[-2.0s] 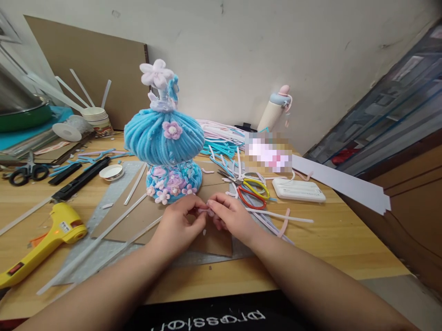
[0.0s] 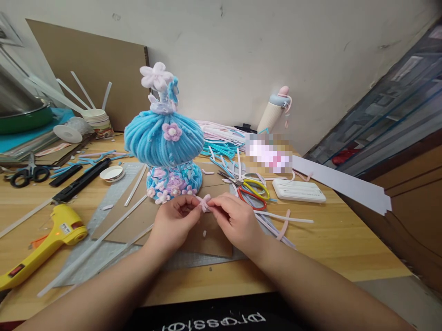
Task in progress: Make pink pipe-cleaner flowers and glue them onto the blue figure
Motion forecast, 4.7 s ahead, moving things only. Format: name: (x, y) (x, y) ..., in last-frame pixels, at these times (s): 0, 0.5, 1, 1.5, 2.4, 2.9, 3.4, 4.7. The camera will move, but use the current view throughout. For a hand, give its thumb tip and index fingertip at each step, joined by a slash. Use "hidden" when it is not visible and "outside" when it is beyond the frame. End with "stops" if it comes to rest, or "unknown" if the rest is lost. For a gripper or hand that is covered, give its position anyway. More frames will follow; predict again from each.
small pink pipe-cleaner flower: (204, 203) (207, 206) (207, 207) (207, 205) (210, 211) (206, 210) (204, 209) (205, 206)
right hand: (213, 208)/(206, 208) (214, 209)/(208, 213) (211, 212)/(208, 218) (212, 208)/(213, 218) (215, 208)/(210, 212) (213, 213)/(207, 214) (213, 213)/(206, 215) (209, 213)/(213, 214)

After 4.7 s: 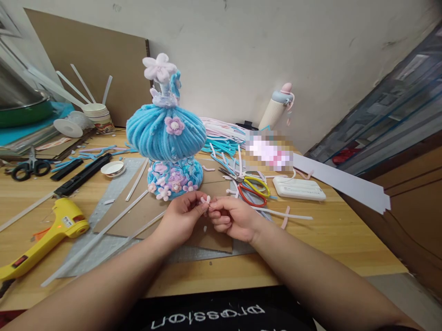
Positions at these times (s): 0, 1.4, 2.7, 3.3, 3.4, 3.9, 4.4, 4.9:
left hand: (213, 202)/(211, 202) (210, 204)/(210, 211) (210, 206)/(212, 213) (213, 207)/(208, 212) (213, 211)/(207, 216) (210, 206)/(209, 216) stops

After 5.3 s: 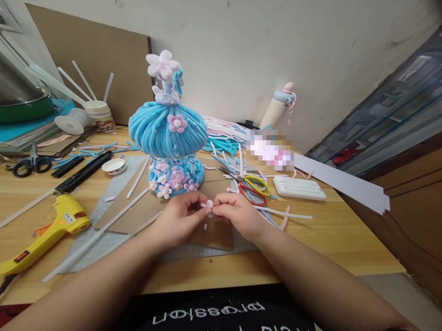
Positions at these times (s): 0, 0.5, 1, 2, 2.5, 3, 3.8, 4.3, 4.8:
left hand: (213, 208)/(210, 212) (214, 211)/(209, 216) (212, 209)/(207, 214) (210, 205)/(207, 215) (212, 207)/(207, 216) (212, 204)/(208, 209) (210, 202)/(205, 209) (209, 206)/(203, 218) (211, 205)/(207, 216)
right hand: (214, 210)/(221, 216) (210, 205)/(215, 212) (207, 208)/(213, 214) (207, 209)/(210, 215) (209, 208)/(213, 217) (209, 203)/(214, 209) (205, 206)/(208, 207) (209, 213)/(210, 213) (207, 205)/(211, 206)

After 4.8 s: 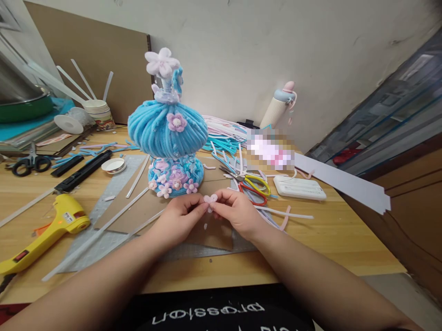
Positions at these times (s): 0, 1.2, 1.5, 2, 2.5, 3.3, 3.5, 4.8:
small pink pipe-cleaner flower: (210, 200) (208, 201) (206, 209) (209, 208) (208, 208) (208, 204) (207, 208) (212, 206)
left hand: (211, 204)/(207, 216) (213, 202)/(209, 205) (210, 207)/(207, 213) (213, 206)/(208, 217) (214, 204)/(208, 216) (213, 207)/(210, 207) (214, 207)/(210, 210) (215, 205)/(208, 210)
right hand: (207, 205)/(211, 206) (208, 205)/(212, 206) (208, 207)/(211, 208) (209, 211)/(213, 216) (210, 210)/(213, 217) (207, 204)/(213, 208) stops

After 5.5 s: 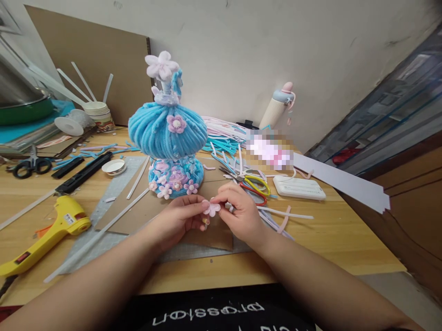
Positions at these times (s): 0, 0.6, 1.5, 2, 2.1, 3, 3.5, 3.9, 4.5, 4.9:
left hand: (209, 200)/(210, 208) (208, 199)/(206, 206) (214, 202)/(209, 212) (214, 204)/(210, 214) (212, 205)/(208, 215) (213, 208)/(208, 218) (214, 208)/(209, 221) (216, 209)/(209, 221) (210, 203)/(206, 214) (214, 208)/(205, 221)
right hand: (218, 203)/(212, 204) (209, 201)/(214, 206) (207, 205)/(211, 212) (209, 204)/(213, 214) (208, 206)/(213, 216) (210, 207)/(214, 215) stops

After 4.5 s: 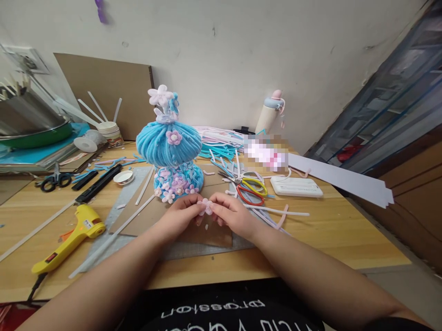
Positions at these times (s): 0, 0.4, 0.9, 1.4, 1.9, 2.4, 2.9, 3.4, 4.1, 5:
right hand: (207, 206)/(210, 213) (210, 208)/(213, 215) (209, 207)/(216, 215) (212, 206)/(217, 218) (209, 208)/(214, 219) (211, 207)/(216, 218) (210, 205)/(214, 214) (207, 207)/(212, 213) (209, 212)/(210, 214) (212, 215)/(208, 214)

